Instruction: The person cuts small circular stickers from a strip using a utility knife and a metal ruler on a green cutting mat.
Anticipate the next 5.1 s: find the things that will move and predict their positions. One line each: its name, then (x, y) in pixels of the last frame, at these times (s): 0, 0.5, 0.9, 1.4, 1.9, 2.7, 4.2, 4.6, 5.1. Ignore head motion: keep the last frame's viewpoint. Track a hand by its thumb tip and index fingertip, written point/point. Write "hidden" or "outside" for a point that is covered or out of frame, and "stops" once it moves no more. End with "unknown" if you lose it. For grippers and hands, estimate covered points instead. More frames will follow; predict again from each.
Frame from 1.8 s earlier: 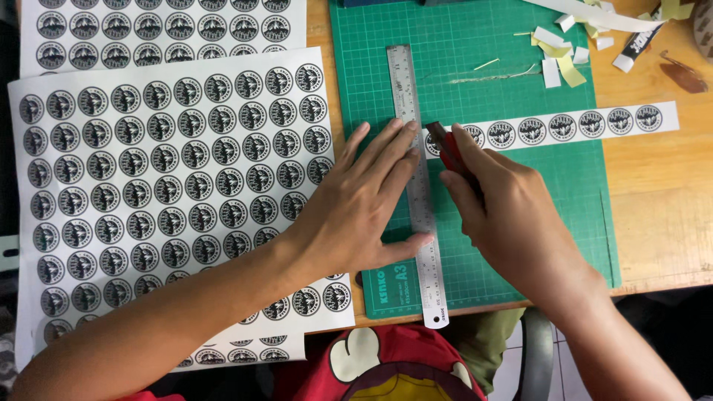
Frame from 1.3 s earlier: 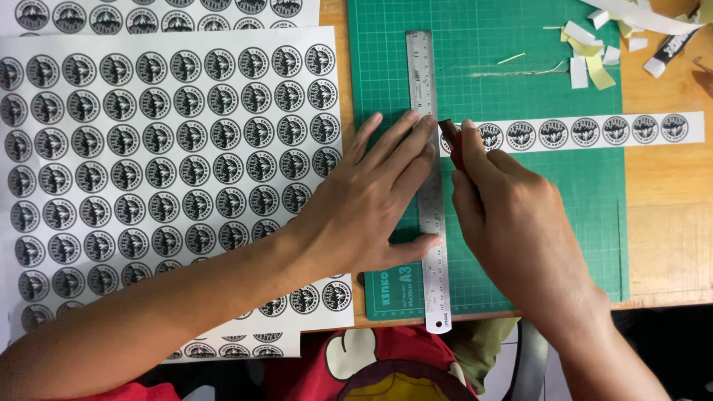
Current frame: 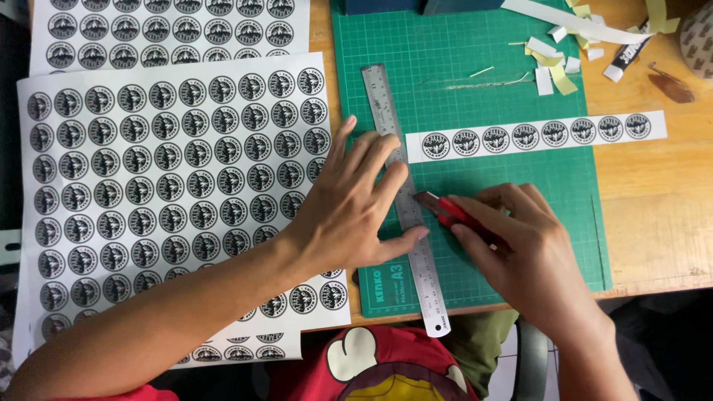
metal ruler: (407, 200) (405, 203) (411, 197) (409, 196) (413, 196) (410, 197) (419, 196) (424, 193) (422, 201)
red utility knife: (468, 222) (470, 225) (470, 225) (470, 225) (470, 225) (470, 225) hidden (474, 227) (497, 167)
strip of round logo stickers: (537, 136) (537, 136) (534, 137) (551, 142) (538, 136) (562, 132) (539, 142) (519, 140) (524, 138)
left hand: (431, 229)/(399, 174) (430, 233)/(412, 158) (432, 234)/(420, 158) (425, 212)/(410, 159) (428, 221)/(418, 150) (418, 208)/(398, 158) (417, 209)/(416, 142) (423, 208)/(408, 155) (431, 234)/(420, 153)
right hand: (456, 228)/(447, 197) (509, 161)/(506, 131) (484, 181)/(476, 141) (487, 177)/(492, 135) (467, 166)/(470, 124) (421, 163)/(424, 140) (425, 198)/(423, 166) (449, 245)/(473, 209) (461, 167)/(480, 133)

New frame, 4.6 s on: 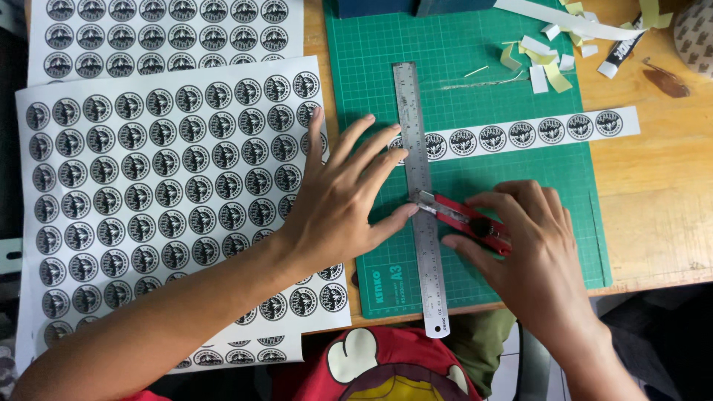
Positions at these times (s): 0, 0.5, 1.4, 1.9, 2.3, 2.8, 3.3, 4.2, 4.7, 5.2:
metal ruler: (420, 192) (419, 199) (412, 177) (412, 173) (412, 172) (413, 173) (412, 178) (410, 188) (409, 190) (405, 194)
red utility knife: (471, 224) (493, 163) (490, 158) (485, 154) (485, 155) (484, 154) (510, 136) (423, 170) (443, 227) (504, 165)
left hand: (420, 206)/(404, 154) (428, 232)/(415, 152) (433, 232)/(410, 140) (436, 227)/(411, 137) (437, 225)/(412, 137) (436, 225)/(413, 150) (434, 231)/(411, 153) (427, 229)/(409, 161) (430, 232)/(409, 159) (423, 233)/(408, 162)
right hand: (447, 243)/(469, 206) (457, 164)/(475, 130) (452, 174)/(477, 131) (453, 174)/(478, 133) (452, 174)/(478, 133) (453, 174)/(477, 132) (495, 173)/(522, 100) (445, 206)/(428, 137) (453, 256)/(447, 194) (503, 185)/(517, 138)

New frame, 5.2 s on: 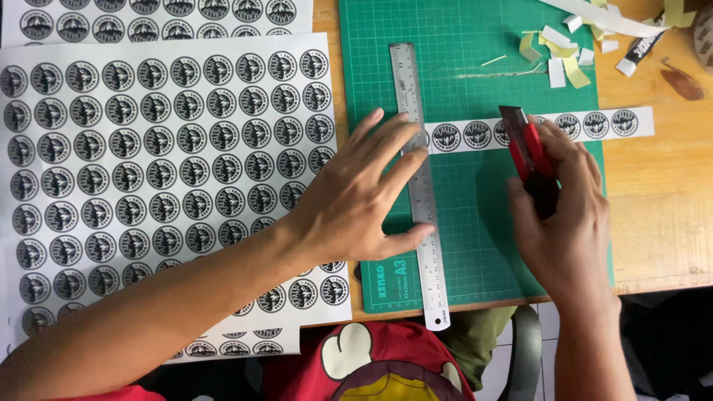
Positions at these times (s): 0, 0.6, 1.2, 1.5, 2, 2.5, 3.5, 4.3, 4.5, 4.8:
metal ruler: (420, 187) (427, 182) (432, 183) (443, 184) (445, 186) (470, 178) (478, 192) stops
red utility knife: (531, 162) (512, 162) (477, 196) (512, 148) (503, 127) stops
strip of round logo stickers: (533, 130) (533, 130) (533, 130) (533, 130) (533, 130) (533, 130) (533, 130) (548, 127) stops
left hand: (436, 229)/(425, 153) (433, 197)/(424, 115) (434, 188)/(415, 123) (436, 200)/(430, 136) (423, 179)/(413, 121) (419, 173)/(404, 117) (420, 175)/(414, 116) (418, 173)/(411, 127) stops
right hand: (520, 181)/(540, 133) (499, 180)/(510, 141) (468, 211)/(461, 169) (517, 166)/(513, 127) (461, 163)/(477, 101) (444, 147)/(448, 92) (414, 154)/(431, 129) stops

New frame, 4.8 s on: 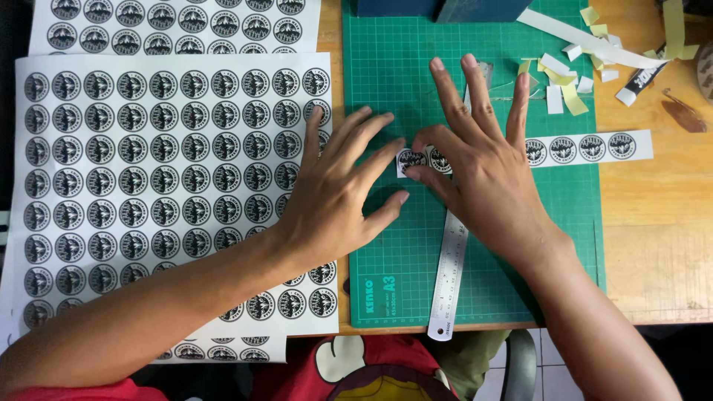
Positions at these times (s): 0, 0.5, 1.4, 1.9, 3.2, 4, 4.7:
metal ruler: (457, 218) (457, 218) (457, 218) (457, 218) (457, 218) (457, 218) (464, 206)
red utility knife: (474, 157) (474, 157) (474, 157) (474, 157) (474, 157) (514, 183) (494, 226)
single square-cut logo sticker: (411, 162) (411, 166) (405, 167) (401, 152) outside hidden hidden
left hand: (406, 191)/(400, 146) (403, 173)/(401, 160) (386, 159)/(402, 135) (398, 171)/(394, 138) (406, 172)/(398, 174) (418, 220)/(433, 173) (419, 217)/(430, 168)
right hand: (403, 168)/(420, 151) (402, 172)/(418, 158) (432, 139)/(424, 134) (420, 155)/(427, 152) outside (497, 205)/(514, 178) (478, 218)/(475, 158)

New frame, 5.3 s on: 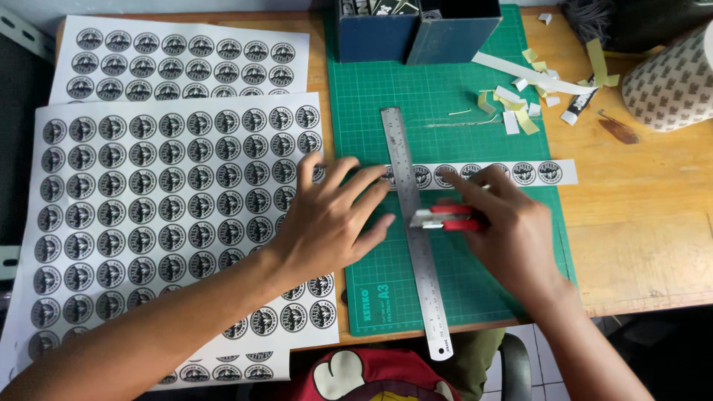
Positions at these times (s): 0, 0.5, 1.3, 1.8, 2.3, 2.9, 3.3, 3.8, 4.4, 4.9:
metal ruler: (416, 231) (411, 226) (409, 205) stops
red utility knife: (465, 218) (461, 202) (454, 211) (454, 210) (455, 213) (478, 205) (504, 169) (478, 173) (448, 198) (437, 205)
strip of round logo stickers: (481, 175) (486, 167) stops
left hand: (394, 215)/(386, 186) (416, 250)/(414, 202) (427, 250)/(405, 177) (425, 251)/(405, 179) (427, 249)/(405, 183) stops
right hand: (447, 209)/(443, 172) (457, 209)/(455, 167) (436, 226)/(438, 183) (436, 226)/(437, 183) (436, 226)/(439, 183) (467, 212)/(463, 174) (497, 186)/(514, 146) (471, 196)/(485, 151) (451, 219)/(448, 176) (445, 227)/(439, 181)

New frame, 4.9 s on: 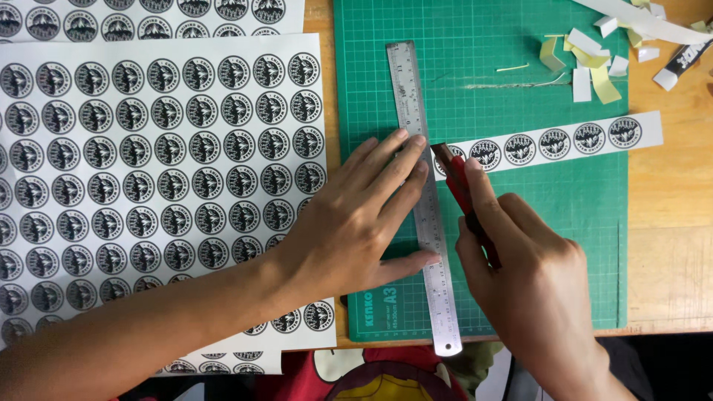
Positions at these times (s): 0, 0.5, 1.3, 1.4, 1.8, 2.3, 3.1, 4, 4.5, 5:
metal ruler: (424, 199) (424, 197) (418, 201) (419, 203) (422, 206) (423, 207) (480, 183) (478, 178) stops
red utility knife: (466, 200) (461, 209) (541, 205) (544, 187) (559, 201) stops
strip of round logo stickers: (543, 146) (543, 146) (543, 146) (543, 146) (543, 146) (543, 146) (543, 146) (551, 140) (552, 141) (566, 139)
single square-cut logo sticker: hidden hidden hidden hidden hidden (414, 175) (414, 175) (422, 154) (407, 156) (525, 42)
left hand: (444, 255)/(426, 170) (443, 256)/(422, 173) (441, 260)/(410, 182) (439, 259)/(408, 184) (413, 225)/(414, 173) (406, 215)/(405, 191) (416, 195)/(409, 155) (413, 165)/(414, 139) (403, 149)/(401, 146) (407, 155)/(408, 148)
right hand: (471, 221)/(471, 163) (474, 233)/(467, 174) (531, 219)/(541, 174) (539, 203)/(549, 157) (410, 227)/(417, 169) (412, 231)/(407, 189) (440, 177)/(447, 150) (426, 173)/(440, 140) (434, 163)/(438, 146) (538, 62)/(534, 78)

